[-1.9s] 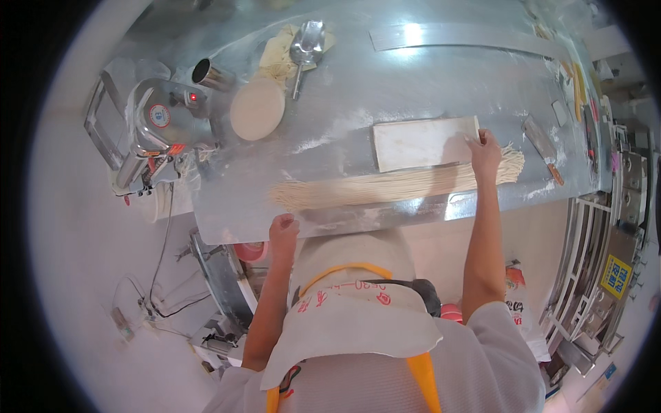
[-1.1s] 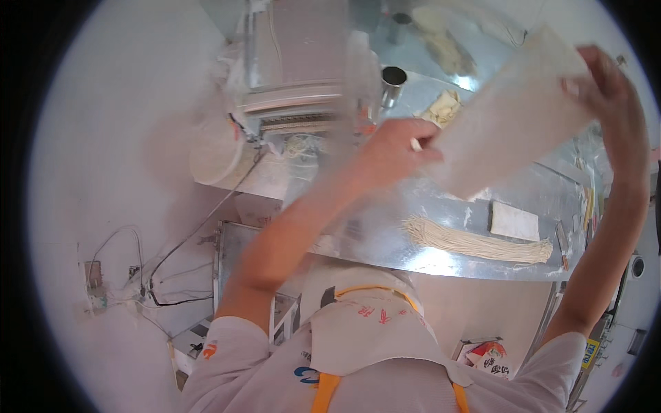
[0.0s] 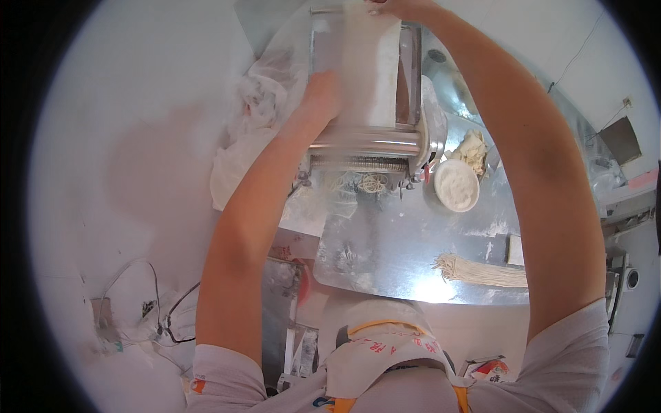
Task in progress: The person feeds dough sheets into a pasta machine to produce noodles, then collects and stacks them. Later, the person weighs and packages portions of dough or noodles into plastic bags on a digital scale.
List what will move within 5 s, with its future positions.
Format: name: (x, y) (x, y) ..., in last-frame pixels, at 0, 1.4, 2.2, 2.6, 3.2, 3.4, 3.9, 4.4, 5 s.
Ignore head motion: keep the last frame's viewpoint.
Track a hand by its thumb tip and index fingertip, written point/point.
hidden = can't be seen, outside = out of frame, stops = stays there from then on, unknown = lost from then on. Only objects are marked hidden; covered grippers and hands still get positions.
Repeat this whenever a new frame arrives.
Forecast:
flat dough sheet: (370, 70) (364, 114) (368, 107) (368, 107) (368, 107) (368, 107) (368, 107) (377, 100) (371, 101)
bundle of fresh noodles: hidden hidden hidden hidden (362, 178) (361, 182) (360, 193) (363, 195) (365, 207)
left hand: (348, 106)/(335, 93) (363, 87)/(371, 63) (354, 115)/(353, 107) (347, 188)/(339, 176) (367, 186)/(367, 184) (368, 190)/(370, 191) (367, 232)/(364, 242) (369, 84)/(392, 69) (364, 86)/(387, 74)
right hand: (373, 13)/(371, 0) (342, 168)/(366, 143) (374, 193)/(385, 178) (371, 182)/(378, 170) (368, 191)/(366, 186) (375, 195)/(376, 190) (352, 184)/(345, 189) (357, 199)/(352, 210) (360, 220)/(355, 232)

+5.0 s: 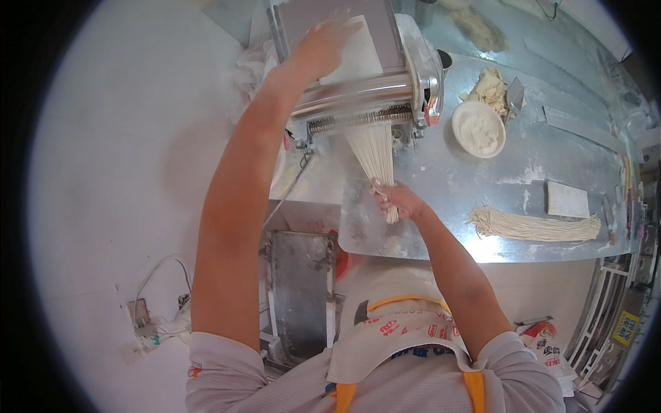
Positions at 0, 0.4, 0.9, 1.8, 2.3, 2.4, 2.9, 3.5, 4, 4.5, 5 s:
flat dough sheet: (353, 54) (357, 54) (358, 55) (346, 65) (346, 65) (346, 65) hidden hidden hidden hidden hidden
bundle of fresh noodles: (378, 165) (375, 172) (378, 185) (381, 198) (382, 207) (379, 211) (377, 210) (363, 204) (374, 222) (372, 233) (368, 243)
left hand: (340, 41)/(361, 22) (340, 45)/(365, 28) (344, 52)/(367, 36) (359, 143)/(368, 141) (367, 142)/(387, 140) (365, 142)/(384, 141) (396, 146)/(406, 145) (365, 147)/(374, 144) (372, 181)/(375, 192) (375, 195)/(378, 207) (375, 213)/(378, 224)
right hand: (374, 180)/(373, 193) (374, 198)/(373, 211) (377, 221)/(378, 231) (379, 258)/(378, 268) (382, 271)/(382, 280) (381, 275)/(381, 283) (381, 274)/(379, 272) (380, 272)/(381, 268) (400, 302)/(401, 310) (409, 305)/(409, 314) (411, 308)/(410, 318)

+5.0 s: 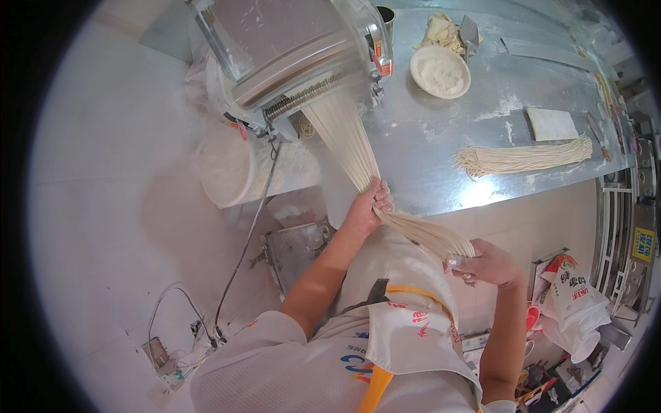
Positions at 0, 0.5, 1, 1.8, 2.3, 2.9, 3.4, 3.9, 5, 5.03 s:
bundle of fresh noodles: (380, 206) (387, 220) (401, 221) (545, 151) (536, 154) (536, 154) (536, 154) (536, 154) hidden hidden
left hand: (376, 177)/(382, 187) (385, 191)/(389, 201) (389, 197)/(393, 206) (478, 155)/(475, 153) (460, 179)/(458, 173) (380, 244)/(383, 242) (383, 236)/(385, 237) (520, 208)/(519, 210) (621, 206)/(619, 200) (621, 206)/(619, 200)
right hand: (448, 260)/(449, 271) (453, 257)/(454, 270) (471, 251)/(473, 261) (583, 157)/(587, 161) (589, 137)/(590, 129) (371, 36)/(360, 46) (386, 55)/(378, 58) (547, 254)/(548, 253) (592, 268)/(588, 271) (595, 266)/(591, 269)

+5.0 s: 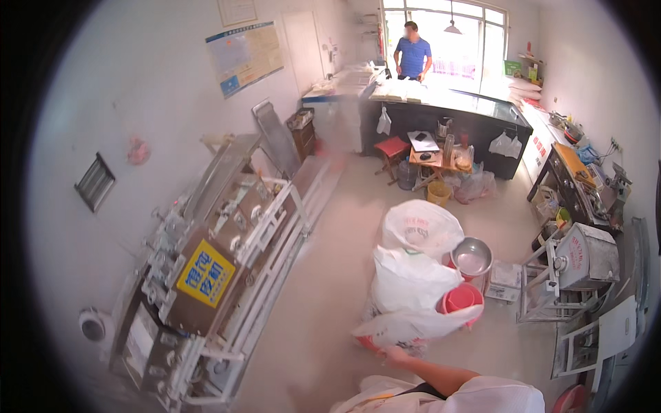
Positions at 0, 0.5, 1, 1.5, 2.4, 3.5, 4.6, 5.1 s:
left hand: (281, 411)/outside (278, 270)/(284, 269) (316, 183)/(318, 187) (303, 173)/(302, 174) (348, 82)/(348, 82) (344, 99)/(344, 99) stops
right hand: (380, 360)/(382, 353) (280, 245)/(286, 244) (342, 205)/(347, 206) (383, 166)/(385, 169) (368, 109)/(369, 112) (372, 91)/(375, 90) (369, 93)/(370, 94) (368, 88)/(368, 90)

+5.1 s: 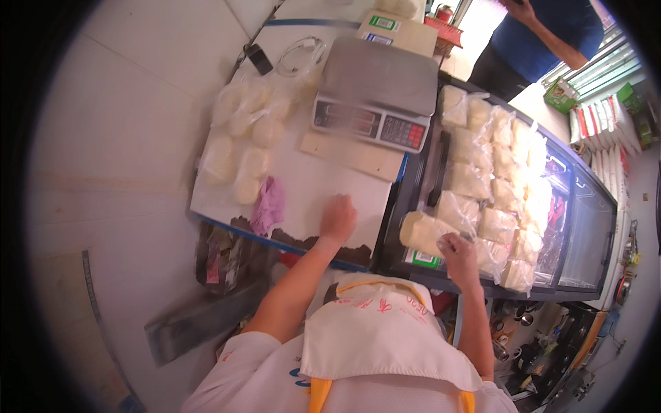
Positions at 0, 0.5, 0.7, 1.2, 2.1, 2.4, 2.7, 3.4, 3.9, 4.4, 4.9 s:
bagged stack of dough wrappers: (429, 233) (430, 245) (428, 245) (433, 246) (441, 247) (440, 248) (437, 244) stops
left hand: (351, 206)/(348, 202) (348, 205)/(345, 203) (346, 206)/(343, 203) (356, 209)/(354, 203) (432, 251)/(431, 249) (433, 233)/(422, 248) (447, 246)/(441, 247) (313, 279)/(313, 278) (290, 249)/(289, 248) (320, 251)/(318, 248) (345, 262)/(349, 253)
right hand: (443, 246)/(443, 244) (434, 248)/(437, 247) (431, 250)/(434, 248) (441, 252)/(442, 250) (466, 265)/(473, 267) (489, 266)/(493, 256) (496, 269)/(501, 252) (410, 271)/(410, 268) (364, 292)/(361, 289) (348, 260)/(347, 251) (348, 267)/(343, 258)

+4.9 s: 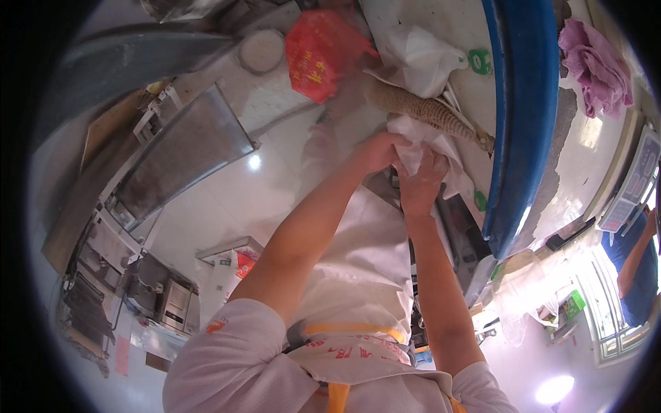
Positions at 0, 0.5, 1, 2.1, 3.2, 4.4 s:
clear plastic bag: (426, 60) (426, 60) (426, 60) (349, 43) (383, 110) (574, 409)
left hand: (406, 144)/(417, 137) (407, 157)/(419, 144) (368, 64)/(368, 47) (364, 50)/(374, 35) (349, 75)/(357, 80) (591, 334)/(590, 320)
right hand: (412, 161)/(422, 145) (410, 165)/(413, 161) (407, 158)/(404, 143) (371, 90)/(372, 62) (365, 173)/(354, 157) (572, 321)/(570, 312)

